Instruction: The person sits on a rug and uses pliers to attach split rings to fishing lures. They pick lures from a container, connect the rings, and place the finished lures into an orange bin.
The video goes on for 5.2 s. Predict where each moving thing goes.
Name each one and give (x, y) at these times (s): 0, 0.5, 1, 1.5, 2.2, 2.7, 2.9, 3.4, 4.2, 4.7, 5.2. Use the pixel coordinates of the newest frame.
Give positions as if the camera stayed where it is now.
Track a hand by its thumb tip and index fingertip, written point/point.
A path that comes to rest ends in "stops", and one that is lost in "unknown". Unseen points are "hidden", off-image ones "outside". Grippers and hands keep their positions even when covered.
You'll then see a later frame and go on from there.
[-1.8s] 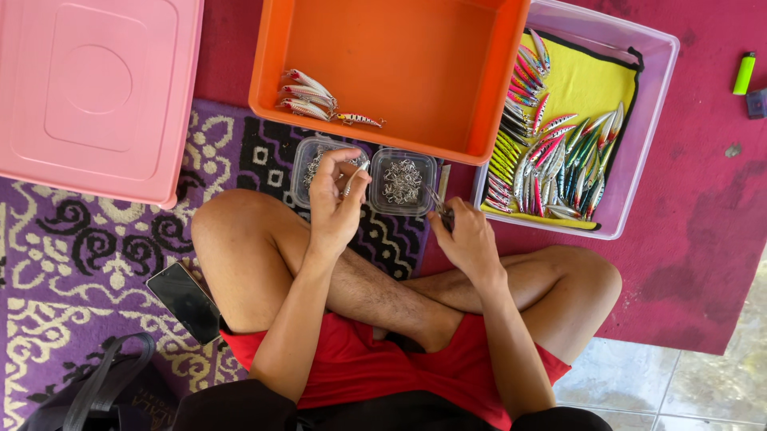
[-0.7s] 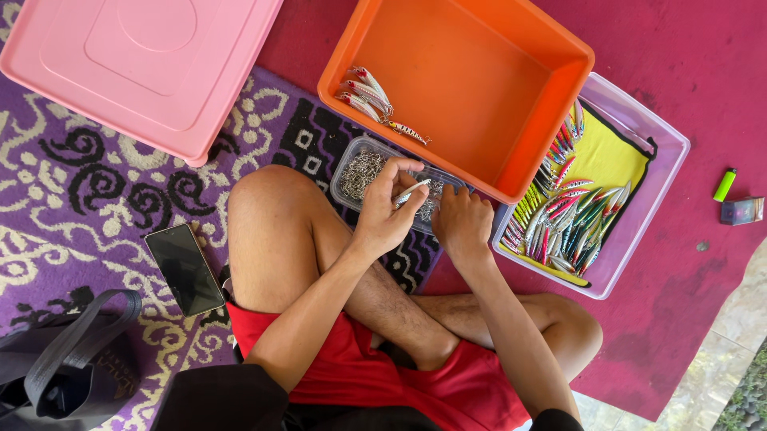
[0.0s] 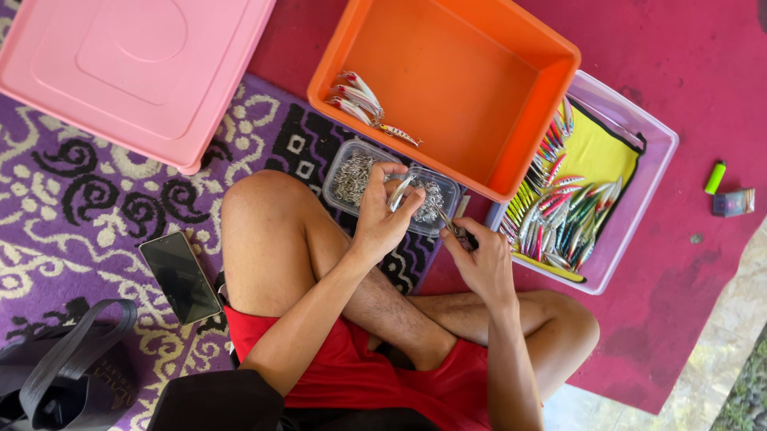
black-handled pliers: (457, 231) (476, 252) (497, 259) (495, 262) (495, 271) (490, 272) (491, 273) (496, 270) (499, 265) (492, 266) (499, 262)
white and silver fishing lure: (400, 192) (426, 217) (443, 245) (451, 249) (451, 255) (448, 251) stops
small metal split ring: hidden (458, 231) (467, 252) (468, 260) (468, 272) (464, 272) (465, 273) (470, 269) (469, 265) stops
left hand: (421, 192)/(408, 171) (449, 230)/(430, 194) (460, 251)/(452, 228) (466, 270)/(465, 235) (464, 285)/(472, 239) (465, 287)/(470, 236) (467, 287)/(471, 235) (467, 276)/(471, 233) (468, 277)/(470, 233) (470, 274)/(473, 233) (465, 267)/(465, 226)
right hand: (439, 234)/(447, 226) (465, 256)/(482, 248) (475, 256)/(485, 248) (474, 258)/(483, 249) (471, 268)/(478, 261) (468, 270)/(476, 259) (469, 271)/(476, 259) (472, 267)/(478, 258) (475, 261)/(481, 252) (471, 264)/(477, 253) (482, 264)/(477, 255)

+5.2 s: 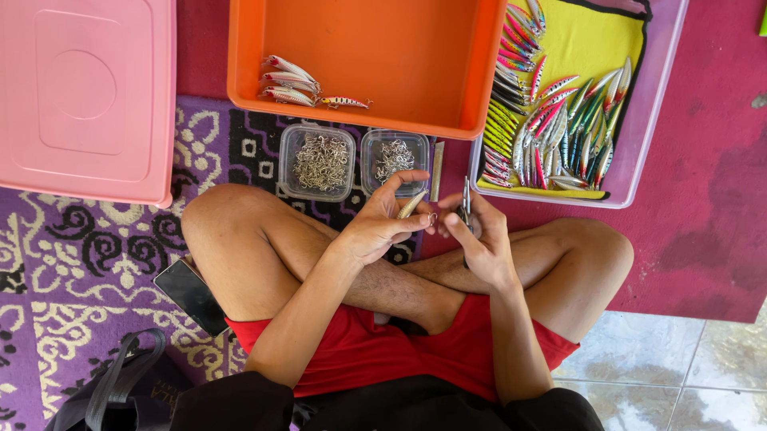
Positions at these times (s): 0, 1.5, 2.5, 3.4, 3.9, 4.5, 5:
black-handled pliers: (465, 207) (425, 248) (449, 228) (431, 230) (429, 230) (433, 232) (434, 223)
white and silver fishing lure: (411, 205) (406, 201) (397, 179) (419, 185) (421, 188) stops
small metal split ring: (434, 217) (421, 216) (451, 179) (426, 199) (427, 201) stops
left hand: (432, 222)/(427, 178) (420, 217)/(425, 177) (397, 188)/(412, 173) (426, 211)/(425, 192) (429, 216)/(426, 194) stops
right hand: (446, 215)/(441, 206) (428, 245)/(405, 268) (456, 205)/(434, 227) (435, 218)/(414, 243) (435, 220)/(415, 245) (436, 223)/(421, 251) (436, 227)/(436, 253)

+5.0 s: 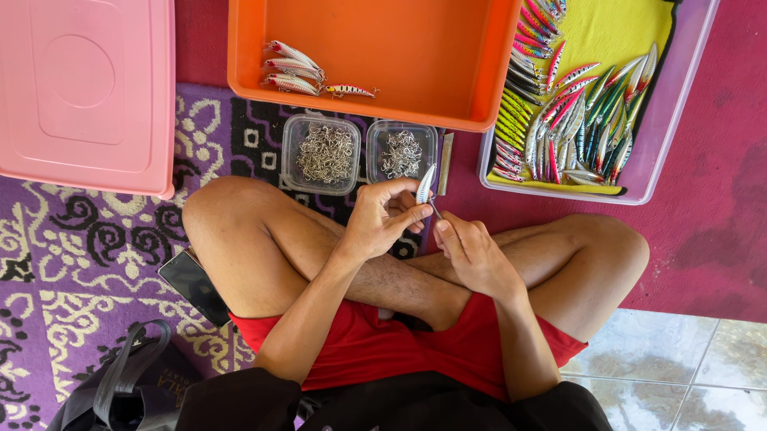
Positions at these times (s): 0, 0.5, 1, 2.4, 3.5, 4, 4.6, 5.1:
black-handled pliers: (439, 218) (444, 238) (430, 214) (431, 210) (429, 208) (427, 208) (446, 219) (452, 222)
white and silver fishing lure: (425, 184) (424, 184) (424, 181) (423, 177) (421, 174) (423, 176) (290, 55) hidden
left hand: (430, 210)/(431, 192) (431, 210)/(433, 192) (430, 207)/(433, 185) (429, 203)/(431, 173) (426, 201)/(427, 172) (425, 199)/(429, 171) (280, 64)/(280, 53) (276, 60)/(284, 54)
right hand: (441, 222)/(440, 249) (444, 217)/(435, 251) (436, 216)/(426, 246) (430, 217)/(435, 234) (431, 211)/(430, 242) (431, 212)/(423, 244) (428, 213)/(457, 230) (433, 247)/(441, 224)

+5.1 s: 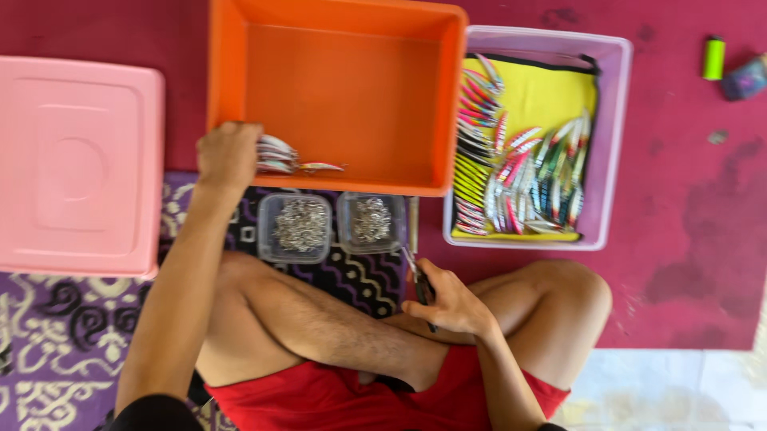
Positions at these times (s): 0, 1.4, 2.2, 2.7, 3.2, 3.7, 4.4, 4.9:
black-handled pliers: (421, 281) (549, 212) (543, 212) (545, 212) (544, 211) (545, 212) (544, 209) (529, 206)
white and silver fishing lure: hidden hidden hidden hidden (338, 161) (373, 174) (375, 176) (379, 174)
left hand: (253, 147)/(260, 140) (403, 243)/(399, 228) (268, 166)/(245, 150) (254, 160)/(245, 155) (327, 159)/(327, 164) (362, 177)/(361, 170) (372, 176)/(376, 170) (382, 171)/(386, 165)
right hand: (405, 307)/(411, 284) (542, 230)/(544, 200) (541, 231)/(541, 223) (539, 234)/(541, 224) (543, 229)/(540, 221) (544, 230)/(541, 221) (536, 229)/(536, 205) (516, 225)/(527, 205)

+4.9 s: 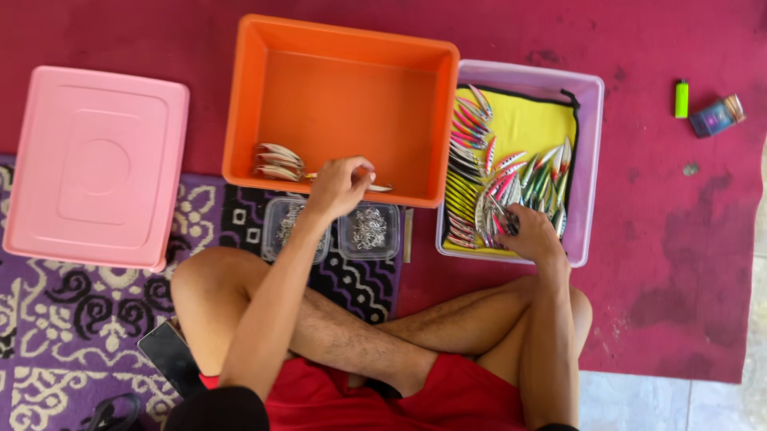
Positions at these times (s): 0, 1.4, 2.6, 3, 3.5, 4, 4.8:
black-handled pliers: (507, 220) (378, 277) (390, 274) (393, 274) (380, 264) (397, 258) (408, 260)
pink spotted fishing lure: hidden hidden (318, 227) (324, 231) (333, 239) (331, 241) (344, 248)
small metal split ring: hidden hidden hidden hidden (369, 237) (377, 244) (389, 255)
left hand: (372, 177)/(376, 173) (307, 211)/(320, 210) (343, 226)/(337, 212) (348, 226)/(345, 214) (363, 241)/(361, 224) (365, 249)/(357, 228) (375, 259)/(374, 233)
right hand: (495, 238)/(505, 220) (370, 268)/(374, 286) (379, 258)/(376, 273) (384, 257)/(375, 273) (375, 264)/(364, 276) (384, 259)/(376, 258) (392, 257)/(396, 247)

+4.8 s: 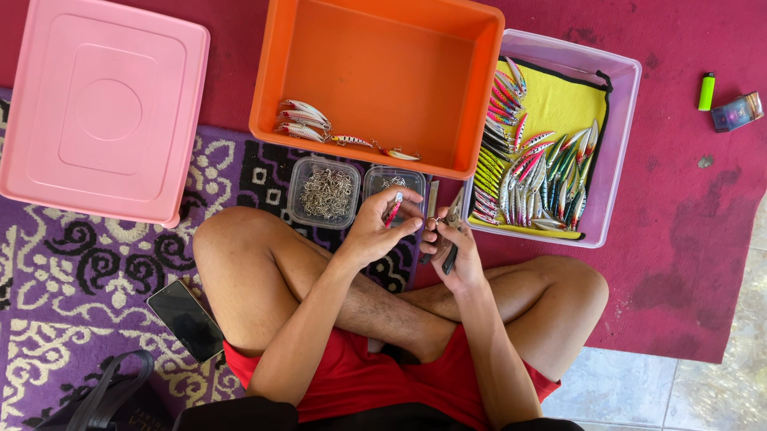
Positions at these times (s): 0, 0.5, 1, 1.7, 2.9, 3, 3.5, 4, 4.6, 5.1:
black-handled pliers: (452, 227) (448, 230) (446, 230) (455, 239) (466, 256) (463, 257) (459, 257) (478, 255) (439, 278) (445, 284)
pink spotted fishing lure: (392, 211) (396, 209) (391, 207) (400, 214) (400, 226) (399, 225) (402, 227) (399, 228) (393, 235) (400, 242)
small metal split ring: (433, 221) (431, 221) (424, 219) (432, 229) (436, 245) (436, 246) (439, 246) (436, 236) (439, 250) (447, 257)
left hand: (423, 223)/(423, 198) (430, 223)/(426, 197) (418, 217)/(412, 192) (432, 234)/(432, 195) (434, 245)/(434, 213) (433, 245)/(431, 213) (441, 245)/(436, 215) (435, 236)/(427, 208) (437, 251)/(433, 219) (448, 255)/(449, 231)
right hand: (436, 224)/(440, 215) (428, 227)/(436, 218) (419, 225)/(435, 220) (428, 237)/(446, 235) (440, 240)/(452, 254) (439, 240)/(449, 254) (444, 242)/(448, 252) (465, 260)/(455, 259) (446, 282)/(417, 295) (451, 288)/(422, 304)

